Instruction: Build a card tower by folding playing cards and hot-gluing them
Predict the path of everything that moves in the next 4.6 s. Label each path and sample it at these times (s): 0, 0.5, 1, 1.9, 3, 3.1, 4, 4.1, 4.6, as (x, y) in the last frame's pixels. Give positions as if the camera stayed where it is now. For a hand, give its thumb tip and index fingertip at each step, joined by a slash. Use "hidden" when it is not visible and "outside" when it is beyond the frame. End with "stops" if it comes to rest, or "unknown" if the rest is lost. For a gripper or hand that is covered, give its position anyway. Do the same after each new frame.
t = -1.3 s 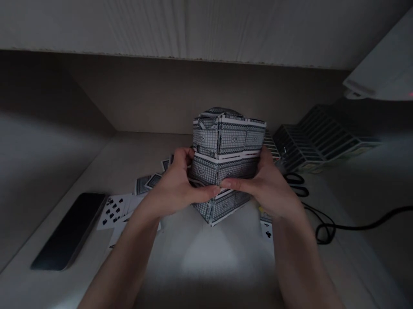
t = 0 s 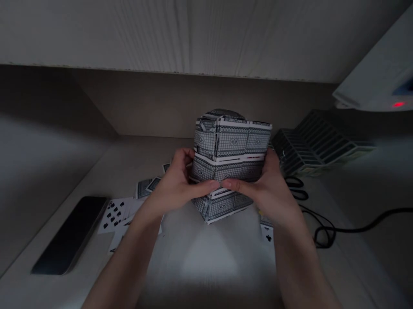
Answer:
left hand: (218, 182)/(199, 159) (216, 185)/(199, 158) (222, 173)/(198, 159) (221, 181)/(200, 159) (214, 174)/(197, 158) (215, 173)/(197, 159) (213, 172)/(197, 159) (213, 170)/(195, 158) (204, 162)/(193, 158)
right hand: (220, 180)/(250, 137) (221, 182)/(249, 138) (220, 182)/(251, 136) (223, 183)/(250, 139) (218, 179)/(261, 134) (218, 178)/(261, 134) (218, 181)/(262, 135) (217, 181)/(262, 133) (220, 182)/(241, 137)

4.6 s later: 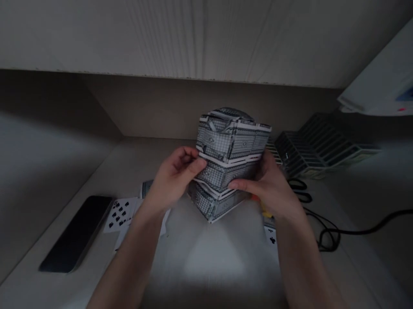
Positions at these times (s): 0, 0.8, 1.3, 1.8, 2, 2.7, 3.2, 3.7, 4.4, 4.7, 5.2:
folded playing card structure: (228, 165) (200, 176) (204, 185) (208, 183) (207, 184) (209, 184) (207, 206) (203, 208) (202, 207) (202, 207) (210, 199)
yellow hot glue gun: (263, 207) (263, 207) (263, 207) (263, 207) (263, 207) (263, 207) (263, 207) (263, 207) (257, 189) (256, 187) (292, 187)
left hand: (212, 163)/(200, 159) (202, 161)/(201, 165) (212, 168)/(208, 173) (216, 174)/(213, 175) (216, 173)/(212, 172) (217, 171)/(212, 170) (206, 187)/(205, 180) (201, 197)/(202, 188) (204, 197)/(204, 192) (199, 197)/(202, 191) (203, 192)/(202, 183)
right hand: (226, 182)/(246, 139) (218, 172)/(219, 159) (212, 186)/(216, 167) (220, 187)/(219, 172) (218, 188)/(217, 171) (221, 182)/(220, 179) (217, 197)/(220, 180) (211, 200)/(215, 181) (249, 198)/(262, 196) (253, 195)/(262, 194) (263, 192)/(269, 193)

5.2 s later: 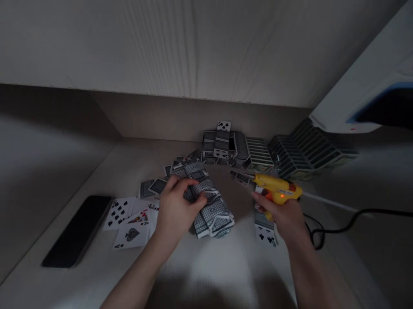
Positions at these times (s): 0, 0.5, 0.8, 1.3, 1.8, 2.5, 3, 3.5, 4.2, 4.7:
yellow hot glue gun: (277, 188) (259, 198) (253, 199) (261, 194) (264, 196) (258, 205) (251, 206) (251, 207) (251, 205) (247, 201)
left hand: (198, 192)/(197, 184) (199, 191)/(198, 184) (203, 190)/(198, 186) (204, 190)/(207, 182) (210, 189)/(214, 187) (207, 189)/(212, 190) (199, 194)/(203, 175) (196, 193)/(200, 178) (198, 192)/(202, 181) (199, 192)/(203, 183)
right hand: (253, 193)/(259, 193) (244, 205)/(242, 199) (244, 207)/(244, 206) (245, 198)/(245, 199) (247, 198)/(248, 200) (244, 210)/(245, 211) (245, 211)/(247, 217) (246, 213)/(248, 218) (252, 211)/(254, 218) (249, 209)/(250, 213)

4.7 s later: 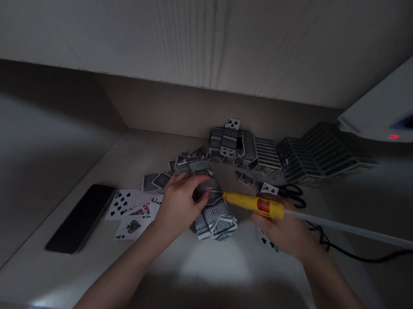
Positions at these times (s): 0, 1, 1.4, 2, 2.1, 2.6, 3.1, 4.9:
yellow hot glue gun: (255, 204) (247, 200) (248, 200) (248, 205) (248, 205) (247, 206) (248, 203) (290, 200)
left hand: (204, 190)/(209, 181) (201, 199)/(215, 183) (216, 241)/(217, 181) (219, 235)/(219, 179) (219, 236)/(218, 179) (220, 235)/(217, 177) (223, 236)/(216, 176) (221, 238)/(225, 177)
right hand: (256, 212)/(256, 217) (248, 207)/(244, 207) (249, 210)/(247, 213) (249, 214)/(246, 217) (249, 214)/(247, 218) (250, 215)/(250, 219) (251, 214)/(250, 217) (271, 202)/(273, 203)

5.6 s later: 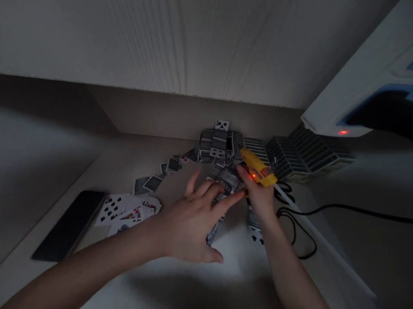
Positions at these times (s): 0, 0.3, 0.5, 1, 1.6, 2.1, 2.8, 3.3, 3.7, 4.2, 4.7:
folded playing card structure: (217, 199) (217, 199) (218, 200) (208, 193) stops
yellow hot glue gun: (257, 167) (255, 171) (258, 180) (277, 199) (246, 205) (243, 205) (242, 208) (244, 207) (246, 209) (242, 207) (249, 213)
left hand: (222, 255)/(242, 195) (206, 230)/(243, 195) (214, 229)/(229, 186) (193, 211)/(208, 179) (192, 208)/(201, 178) (189, 209)/(207, 183) (186, 212)/(210, 196) (184, 210)/(207, 197) (185, 211)/(208, 199) (183, 206)/(206, 196) (184, 211)/(205, 199)
right hand: (240, 167)/(242, 163) (233, 178)/(241, 177) (236, 185)/(243, 184) (253, 203)/(257, 200) (237, 213)/(235, 214) (239, 217)/(232, 210) (240, 221)/(232, 215) (242, 220)/(237, 216) (246, 223)/(247, 223) (240, 218)/(234, 213) (249, 226)/(247, 226)

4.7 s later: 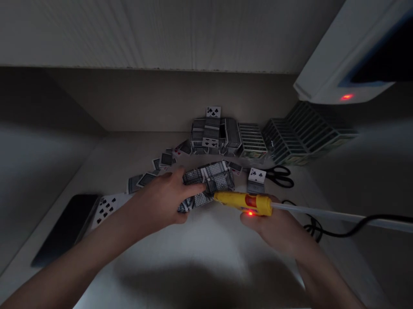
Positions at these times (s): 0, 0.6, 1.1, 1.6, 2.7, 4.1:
yellow hot glue gun: (245, 203) (247, 199) (241, 197) (249, 195) (249, 195) (249, 200)
left hand: (178, 207)/(199, 192) (181, 207)/(196, 194) (185, 204)/(203, 190) (185, 204)/(201, 191) (186, 202)/(203, 187) (184, 200)/(200, 185)
right hand: (245, 216)/(243, 216) (239, 211)/(235, 205) (237, 210)/(232, 205) (239, 204)/(236, 201) (246, 206)/(248, 205) (245, 210)/(245, 206)

